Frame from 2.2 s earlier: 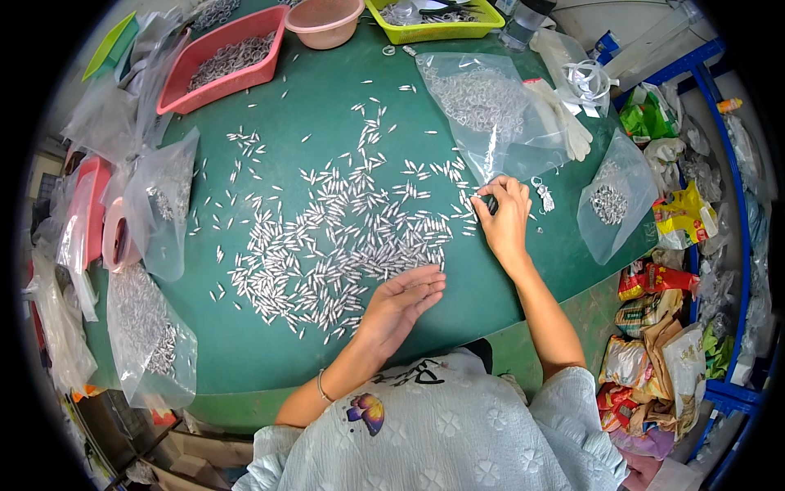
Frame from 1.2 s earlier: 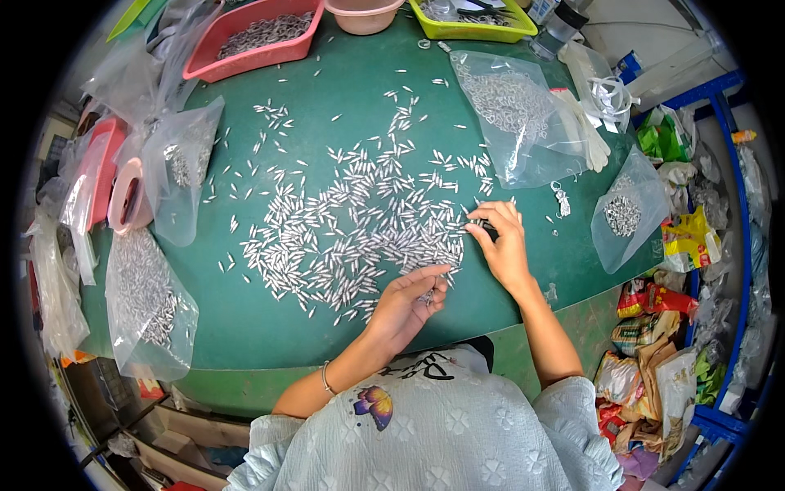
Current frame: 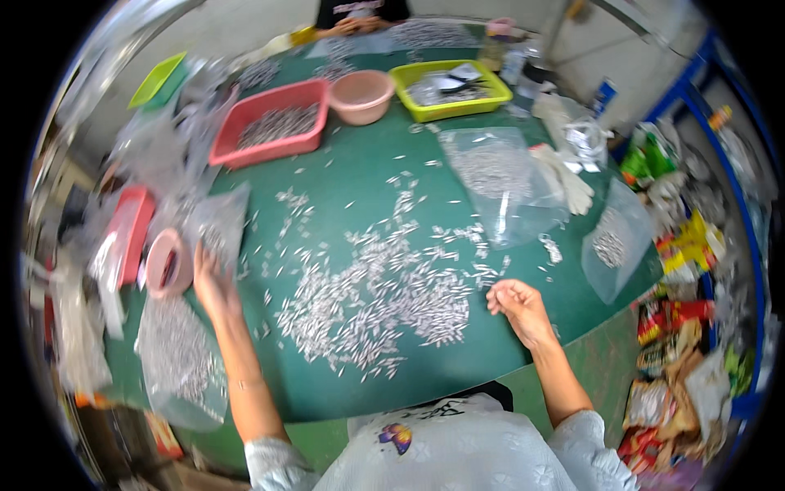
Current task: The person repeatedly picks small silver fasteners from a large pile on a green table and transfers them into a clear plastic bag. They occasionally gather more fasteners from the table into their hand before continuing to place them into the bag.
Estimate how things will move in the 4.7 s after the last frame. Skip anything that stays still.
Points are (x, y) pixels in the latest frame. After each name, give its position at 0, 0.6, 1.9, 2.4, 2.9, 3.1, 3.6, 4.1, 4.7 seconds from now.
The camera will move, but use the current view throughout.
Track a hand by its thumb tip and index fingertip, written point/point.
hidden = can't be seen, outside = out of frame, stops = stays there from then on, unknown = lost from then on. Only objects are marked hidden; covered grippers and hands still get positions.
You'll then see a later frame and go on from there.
handful of silver fasteners: hidden hidden (434, 323) (437, 346) (436, 349) (436, 349) (439, 357) (435, 375) (437, 382)
left hand: (210, 255)/(200, 241) (270, 317)/(273, 304) (442, 381)/(462, 382) (430, 371)/(467, 371) (429, 372)/(468, 374) (428, 371)/(466, 373) (420, 370)/(462, 370) (420, 367)/(444, 361) (418, 370)/(445, 364)
right hand: (499, 291)/(492, 289) (570, 194)/(568, 192) (429, 334)/(427, 308) (438, 362)/(429, 341) (433, 361)/(428, 337) (437, 366)/(431, 346) (442, 374)/(440, 349) (441, 394)/(436, 381) (445, 402)/(443, 378)

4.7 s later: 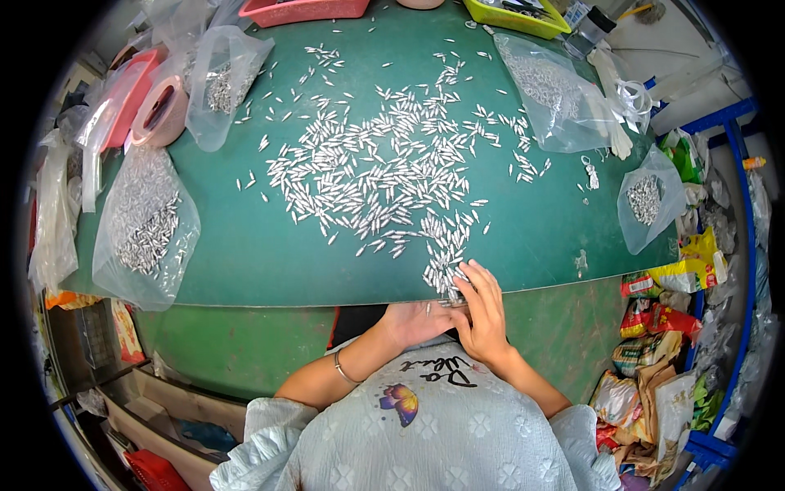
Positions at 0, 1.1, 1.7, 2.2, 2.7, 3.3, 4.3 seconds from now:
handful of silver fasteners: (446, 282) (403, 311) (415, 312) (371, 322) (299, 339) (235, 295) hidden
single silver fastener: hidden (355, 256) (355, 256) (355, 256) (355, 256) (355, 256) (424, 241)
left hand: (424, 265)/(458, 264) (402, 272)/(437, 278) (398, 269)/(434, 274) (373, 299)/(383, 304) (297, 305)/(302, 331) (216, 278)/(227, 278) (121, 211)/(115, 210)
right hand: (449, 312)/(456, 278) (419, 346)/(409, 324) (444, 303)/(444, 289) (386, 271)/(383, 266) (357, 188)/(354, 189) (259, 252)/(242, 238) (371, 253)/(361, 242)

